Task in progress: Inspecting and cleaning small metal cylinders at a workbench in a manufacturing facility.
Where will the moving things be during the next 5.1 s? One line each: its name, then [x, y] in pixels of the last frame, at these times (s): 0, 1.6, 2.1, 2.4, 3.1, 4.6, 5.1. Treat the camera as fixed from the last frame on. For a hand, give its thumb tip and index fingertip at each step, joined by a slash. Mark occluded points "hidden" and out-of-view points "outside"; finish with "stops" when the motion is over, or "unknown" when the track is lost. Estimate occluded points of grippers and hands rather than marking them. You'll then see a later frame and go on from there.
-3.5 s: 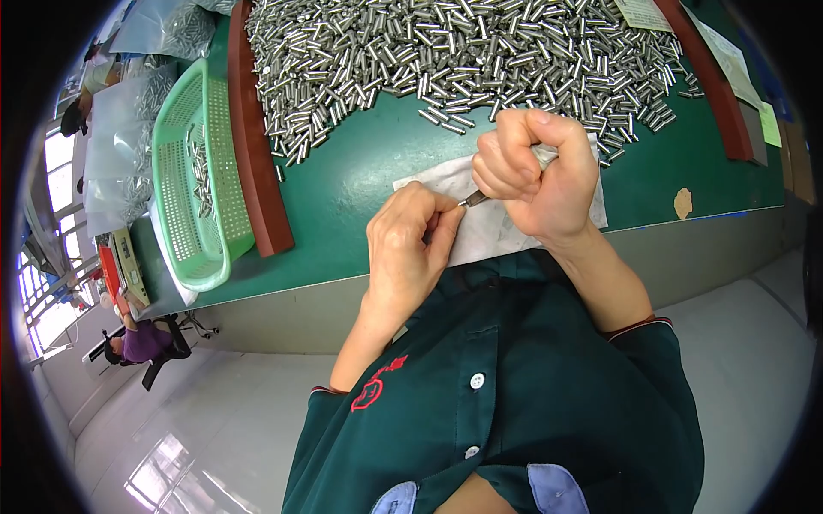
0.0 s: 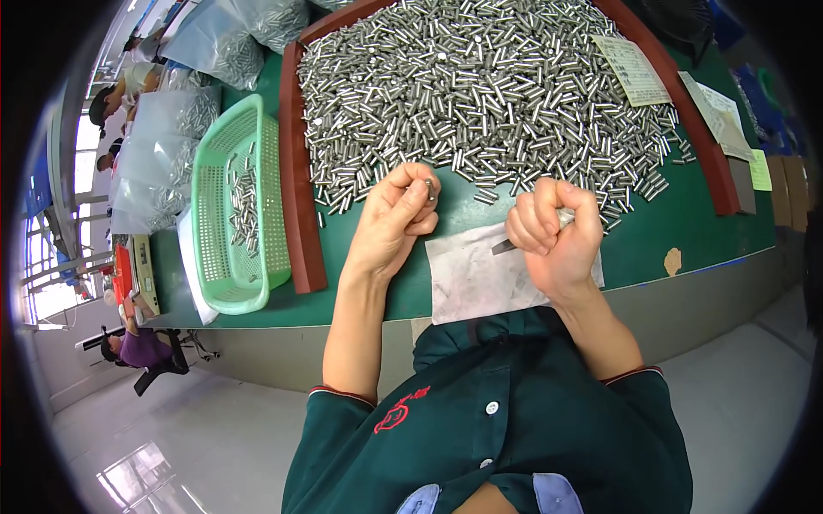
small metal cylinder: hidden [424, 173] [479, 241] [485, 248] [485, 250] hidden hidden
left hand: [421, 179]/[427, 187] [413, 174]/[424, 167] [467, 244]/[460, 241] [478, 256]/[470, 255] [475, 254]/[470, 255] [212, 196]/[199, 188] [497, 196]/[461, 209]

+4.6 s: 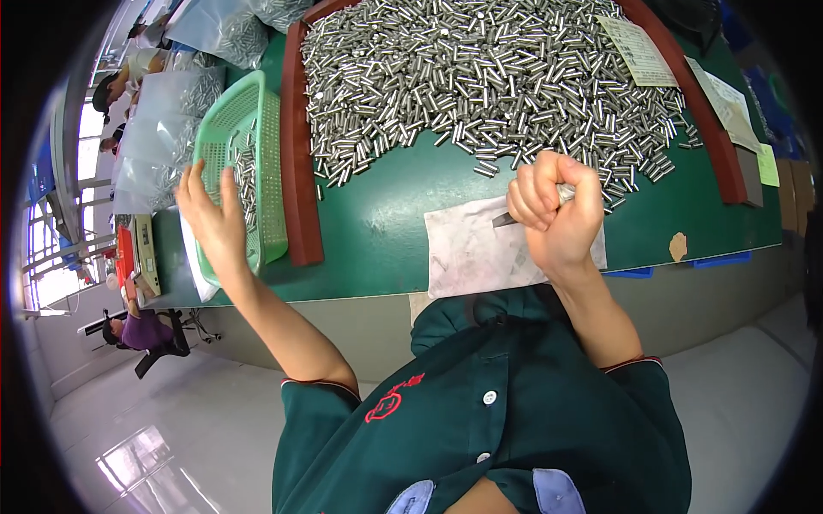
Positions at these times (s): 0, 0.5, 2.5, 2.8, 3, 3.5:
left hand: [214, 166]/[201, 159] [499, 171]/[462, 182] [418, 148]/[447, 143] [421, 151]/[448, 143] [434, 157]/[451, 147] [434, 157]/[451, 147]

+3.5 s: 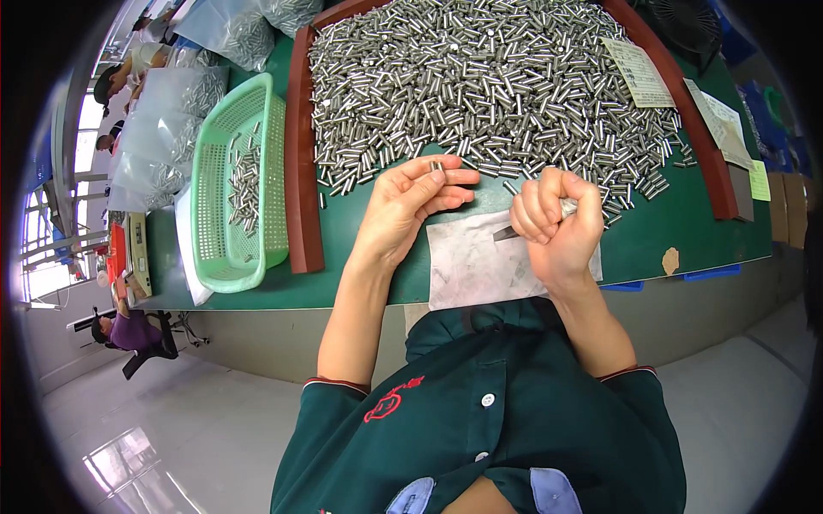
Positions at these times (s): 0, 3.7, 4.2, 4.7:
pair of small metal cylinders: [436, 167] hidden [485, 237] [483, 240]

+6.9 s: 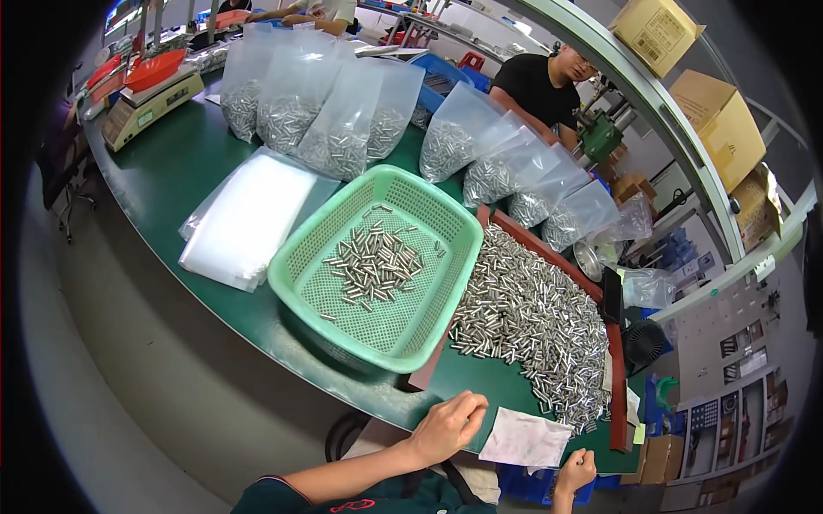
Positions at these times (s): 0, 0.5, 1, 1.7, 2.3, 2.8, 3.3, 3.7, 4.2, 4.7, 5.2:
deburring knife with wrapped handle: hidden hidden hidden hidden [598, 467] [585, 431] [577, 434] [577, 435] [575, 435] [570, 433] [575, 429]
pair of small metal cylinders: hidden hidden [459, 406] [449, 406] [441, 411] [455, 395] [463, 406] [475, 399] [480, 396] [498, 390] [514, 385]
left hand: [478, 415]/[477, 408] [474, 418]/[472, 410] [464, 411]/[461, 400] [462, 408]/[458, 398] [455, 409]/[449, 404] [457, 398]/[459, 385] [460, 388]/[468, 392] [474, 384]/[485, 388] [479, 397]/[487, 389] [524, 405]/[523, 402] [528, 385]/[522, 386]
right hand: [582, 451]/[577, 463] [575, 455]/[571, 465] [571, 454]/[569, 464] [570, 451]/[569, 462] [601, 463]/[593, 470] [609, 431]/[599, 445] [603, 430]/[592, 445] [604, 430]/[593, 445] [604, 428]/[591, 444] [591, 423]/[580, 440] [592, 419]/[582, 437]

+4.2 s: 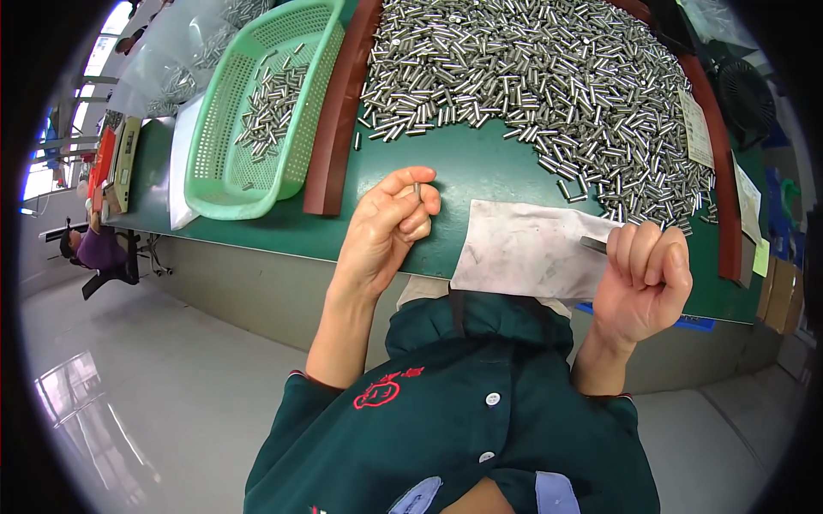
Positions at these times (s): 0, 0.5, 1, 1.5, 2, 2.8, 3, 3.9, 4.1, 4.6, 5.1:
deburring knife with wrapped handle: [615, 252] [608, 247] [617, 239] [608, 217] stops
pair of small metal cylinders: [417, 193] [455, 174] [494, 157] [471, 148] [471, 152] hidden hidden hidden hidden hidden hidden
small metal cylinder: hidden hidden hidden [505, 149] [503, 152] [489, 138] [481, 133] hidden hidden hidden hidden
small metal cylinder: hidden hidden hidden hidden hidden hidden hidden [511, 131] [490, 118] [485, 125] [495, 170]
left hand: [411, 195]/[430, 177] [524, 189]/[520, 183] [524, 153]/[519, 157] [500, 157]/[494, 145] [500, 154]/[508, 147] [479, 132]/[498, 129] [472, 129]/[492, 124] [507, 135]/[495, 137] [476, 116]/[485, 116] [470, 115]/[482, 120] [488, 167]/[498, 163]
right hand: [674, 246]/[652, 278] [651, 228]/[636, 263] [651, 219]/[639, 256] [641, 195]/[632, 233] stops

